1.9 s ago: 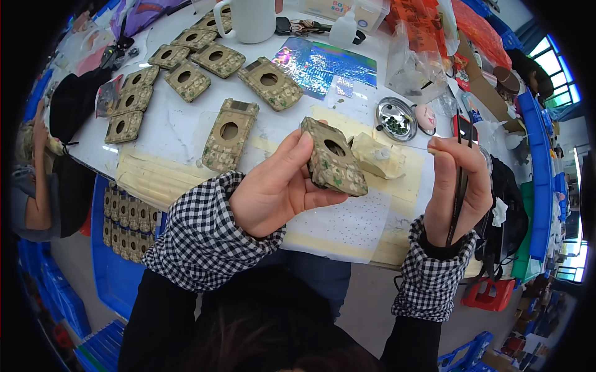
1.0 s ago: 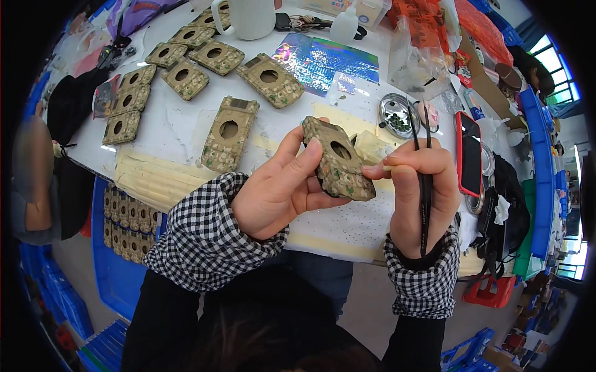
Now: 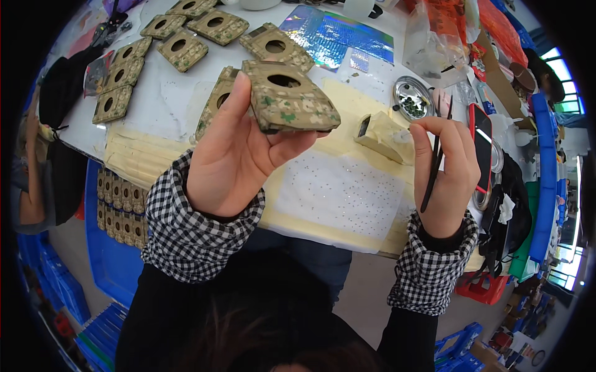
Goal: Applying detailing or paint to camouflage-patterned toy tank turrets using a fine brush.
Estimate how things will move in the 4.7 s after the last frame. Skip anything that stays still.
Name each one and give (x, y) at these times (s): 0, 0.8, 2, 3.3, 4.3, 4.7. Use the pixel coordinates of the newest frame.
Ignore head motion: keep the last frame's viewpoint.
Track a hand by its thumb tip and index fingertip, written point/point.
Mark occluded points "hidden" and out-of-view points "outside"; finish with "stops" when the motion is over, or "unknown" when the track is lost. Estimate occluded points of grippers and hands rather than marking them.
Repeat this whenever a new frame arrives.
camouflage toy tank hull: (291, 96) (291, 94) (290, 98) hidden (307, 106) (320, 129)
black tweezers: (436, 160) (382, 179) (381, 180) (378, 180) (456, 159) (431, 170)
right hand: (418, 129)/(428, 122) (342, 187)/(341, 183) (340, 184)/(340, 182) (338, 186)/(339, 184) (427, 151)/(415, 143) (375, 166)/(375, 149)

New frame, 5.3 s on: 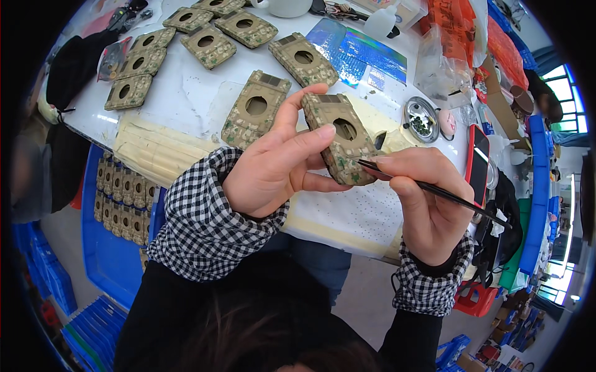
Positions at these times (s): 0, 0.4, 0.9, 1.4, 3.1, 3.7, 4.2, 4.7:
black tweezers: (433, 189) (432, 189) (432, 186) hidden (416, 201) (417, 187) hidden hidden

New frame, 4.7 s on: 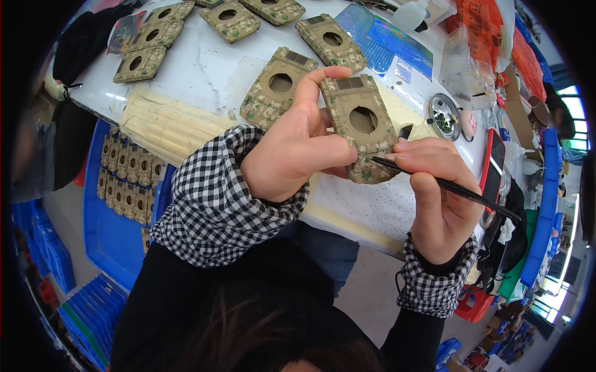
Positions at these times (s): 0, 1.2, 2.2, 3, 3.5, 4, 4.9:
camouflage toy tank hull: (361, 129) (361, 130) (370, 121) (370, 122) (370, 123) (372, 124) hidden
black tweezers: hidden (442, 190) (463, 176) (458, 175) stops
left hand: (352, 151)/(346, 76) (349, 151)/(347, 78) (352, 122)/(352, 74) (361, 114)/(349, 83) (359, 112)/(351, 81) (365, 115)/(351, 83) unknown

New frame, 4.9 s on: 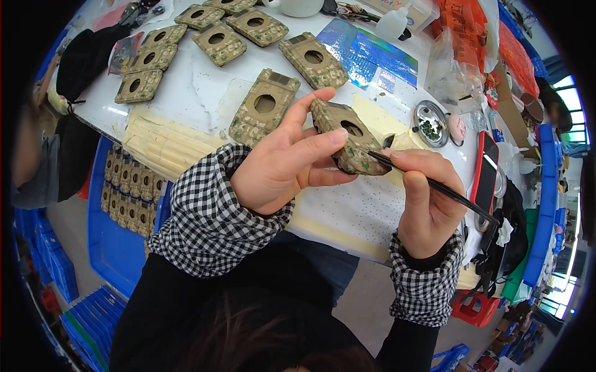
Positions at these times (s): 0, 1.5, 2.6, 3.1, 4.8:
black tweezers: (434, 183) hidden (432, 184) (427, 193) (425, 195)

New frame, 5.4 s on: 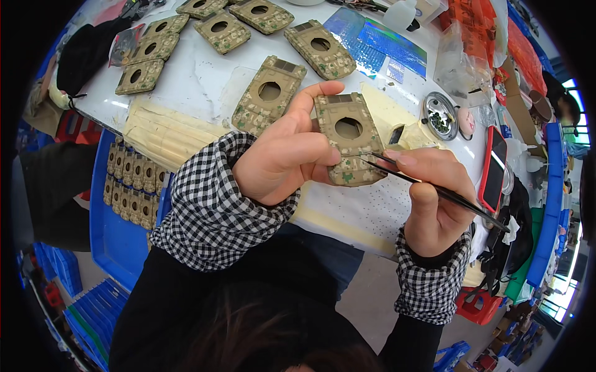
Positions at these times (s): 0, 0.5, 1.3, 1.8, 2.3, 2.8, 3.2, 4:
camouflage toy tank hull: (350, 139) (364, 130) (359, 123) (362, 132) (371, 148) stops
black tweezers: (437, 189) (467, 171) (482, 186) (461, 174) (459, 186) (451, 186) (451, 185) (487, 189)
thin yellow applicator stick: (424, 121) (424, 121) (424, 121) (439, 147) (428, 166) (415, 164) (414, 163) (461, 157)
left hand: (327, 153)/(341, 91) (344, 116)/(342, 88) (330, 103)/(345, 82) (333, 112)/(351, 91) (352, 131)/(356, 103) stops
right hand: (401, 187)/(400, 162) (464, 171)/(446, 135) (468, 140)/(463, 139) (441, 152)/(452, 146) (423, 164)/(431, 153) (414, 163)/(420, 155) (415, 162)/(420, 154) (467, 154)/(464, 150)

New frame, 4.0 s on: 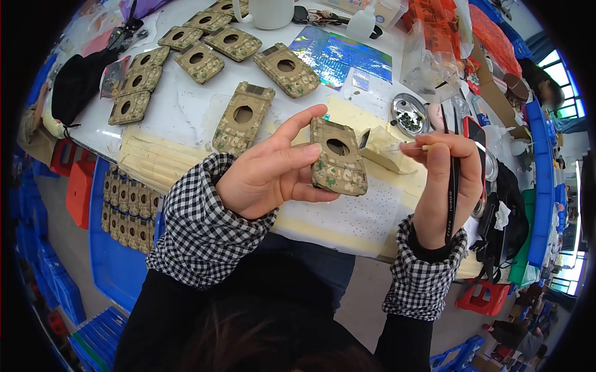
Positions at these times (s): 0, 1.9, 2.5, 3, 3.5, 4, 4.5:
black tweezers: (454, 174) (423, 209) (424, 210) (438, 171) (410, 159) stops
thin yellow applicator stick: (422, 148) (397, 129) stops
right hand: (429, 144)/(425, 141) (403, 205)/(399, 201) (408, 202)/(402, 202) (410, 168)/(408, 158) (379, 158)/(375, 150) (375, 158)/(373, 150) (374, 158)/(374, 152)

